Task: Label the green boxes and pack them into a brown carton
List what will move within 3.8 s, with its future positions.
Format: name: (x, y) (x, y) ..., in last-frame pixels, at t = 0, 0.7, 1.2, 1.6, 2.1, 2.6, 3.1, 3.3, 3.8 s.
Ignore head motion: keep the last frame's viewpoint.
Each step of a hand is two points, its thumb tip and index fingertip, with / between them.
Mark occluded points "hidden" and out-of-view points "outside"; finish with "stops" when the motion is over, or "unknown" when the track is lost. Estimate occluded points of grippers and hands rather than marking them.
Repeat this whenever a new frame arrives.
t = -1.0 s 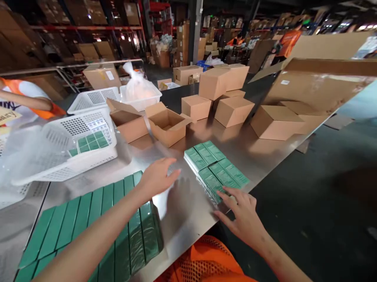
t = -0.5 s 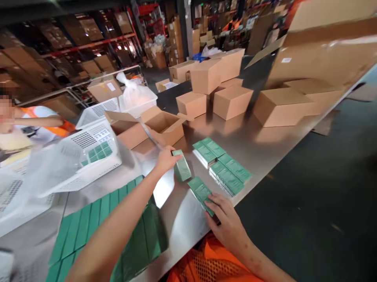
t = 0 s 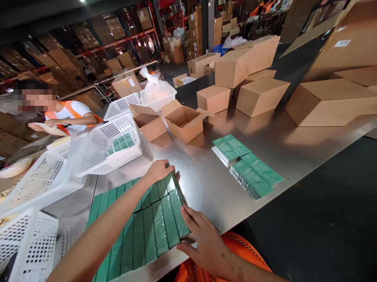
green box: (225, 151) (225, 151) (222, 156) (220, 159) (189, 168) (179, 179) (177, 180) (177, 176) hidden
green box: (250, 179) (250, 179) (252, 180) (242, 186) (221, 190) (188, 210) stops
green box: (237, 145) (237, 145) (237, 145) (237, 145) (237, 145) (237, 145) (237, 145) (237, 145) (213, 146)
green box: (263, 168) (263, 168) (263, 168) (263, 168) (263, 168) (263, 168) (263, 168) (263, 168) (222, 191)
left hand: (174, 166)/(169, 168) (181, 160)/(175, 164) unknown

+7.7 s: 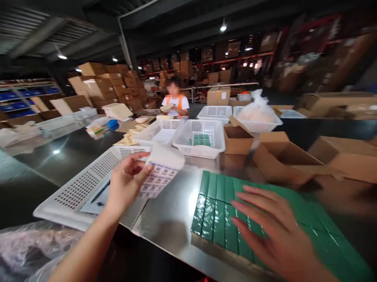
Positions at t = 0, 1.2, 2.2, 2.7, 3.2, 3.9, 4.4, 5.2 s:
sheet of QR code labels: (160, 171) (170, 195) (177, 200) (172, 206) (172, 208) (172, 216) (173, 217) (178, 221)
QR code sticker: hidden (206, 171) (204, 180) stops
QR code sticker: hidden hidden hidden (197, 191) (199, 207) stops
QR code sticker: hidden hidden hidden hidden hidden (204, 191) (209, 210) (209, 211)
left hand: (150, 164)/(146, 155) (178, 175)/(178, 173) (178, 182)/(176, 187) (177, 182)/(174, 187) (178, 185)/(174, 191) (180, 189)/(173, 196) (181, 192)/(174, 198) (183, 205)/(173, 209)
right hand: (228, 216)/(221, 203) (207, 172)/(208, 171) (194, 184)/(197, 182) (198, 190)/(204, 187) (198, 205)/(207, 194) (203, 191)/(206, 191) (207, 207)/(216, 197) (206, 174)/(211, 176)

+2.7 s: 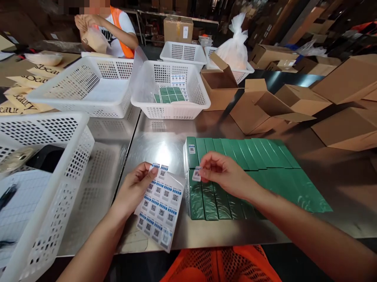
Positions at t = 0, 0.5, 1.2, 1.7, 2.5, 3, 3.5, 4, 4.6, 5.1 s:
sheet of QR code labels: (161, 207) (161, 209) (167, 226) (168, 227) (178, 227) (176, 226) (177, 206) (183, 204) (172, 202) (175, 205)
QR code sticker: (197, 175) (195, 187) stops
QR code sticker: hidden hidden (206, 172) (207, 187) stops
QR code sticker: hidden hidden hidden hidden hidden hidden hidden (199, 177) (212, 147) (212, 148)
left hand: (159, 168)/(155, 174) (162, 172)/(156, 179) (168, 179)/(157, 190) (171, 182)/(159, 192) (179, 202)/(162, 208) (175, 195)/(161, 203) (167, 180)/(159, 192) (167, 173)/(165, 187) (166, 164)/(163, 177) unknown
right hand: (197, 173)/(202, 165) (193, 186)/(199, 167) (207, 174)/(210, 171) (206, 185)/(211, 168) (204, 146)/(209, 146) (202, 149)/(204, 135) (192, 166)/(193, 154) (206, 172)/(209, 173) (208, 145)/(215, 134) (209, 147)/(215, 137)

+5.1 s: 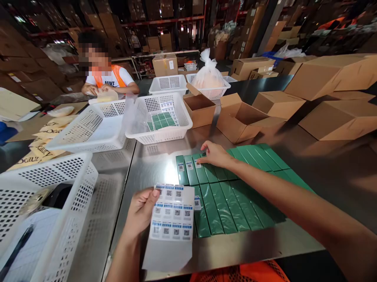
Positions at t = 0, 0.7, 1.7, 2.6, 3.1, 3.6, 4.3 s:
sheet of QR code labels: (160, 224) (163, 228) (183, 231) (180, 243) (190, 246) (200, 245) (195, 233)
QR code sticker: hidden (198, 182) (207, 198) stops
QR code sticker: hidden hidden hidden hidden (184, 211) (211, 153) (207, 162)
right hand: (195, 163)/(200, 153) (201, 183)/(205, 182) (195, 197)/(196, 190) (216, 194)/(219, 178) (195, 209)/(194, 200) (207, 151)/(215, 149) (206, 162)/(211, 151)

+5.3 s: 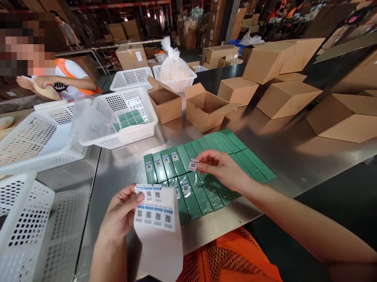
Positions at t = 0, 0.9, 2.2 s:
sheet of QR code labels: (158, 223) (172, 226) (169, 224)
QR code sticker: (193, 165) (196, 185) (194, 185)
left hand: (145, 193)/(143, 194) (162, 199)/(159, 206) (162, 194)/(158, 201)
right hand: (195, 168)/(198, 165) (191, 182)/(194, 172) (176, 156)/(180, 148)

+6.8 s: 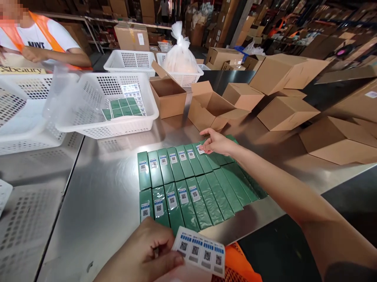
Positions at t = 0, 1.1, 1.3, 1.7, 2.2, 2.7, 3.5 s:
sheet of QR code labels: (196, 259) (182, 246) (190, 253) (186, 255) stops
QR code sticker: (219, 259) (202, 215) (210, 226) (210, 185) (206, 191) stops
QR code sticker: (207, 255) (190, 222) (196, 227) (198, 235) (198, 234) (199, 227) (215, 186)
left hand: (182, 253)/(164, 264) (167, 224)/(160, 232) (172, 226)/(161, 247) (174, 231)/(159, 252) (177, 231)/(160, 251) (178, 228)/(162, 247) (179, 228)/(160, 248)
right hand: (198, 149)/(199, 135) (196, 222)/(199, 205) (207, 230)/(210, 225) (209, 182)/(210, 180) (204, 189)/(209, 174) (198, 230)/(199, 223) (212, 184)/(214, 169)

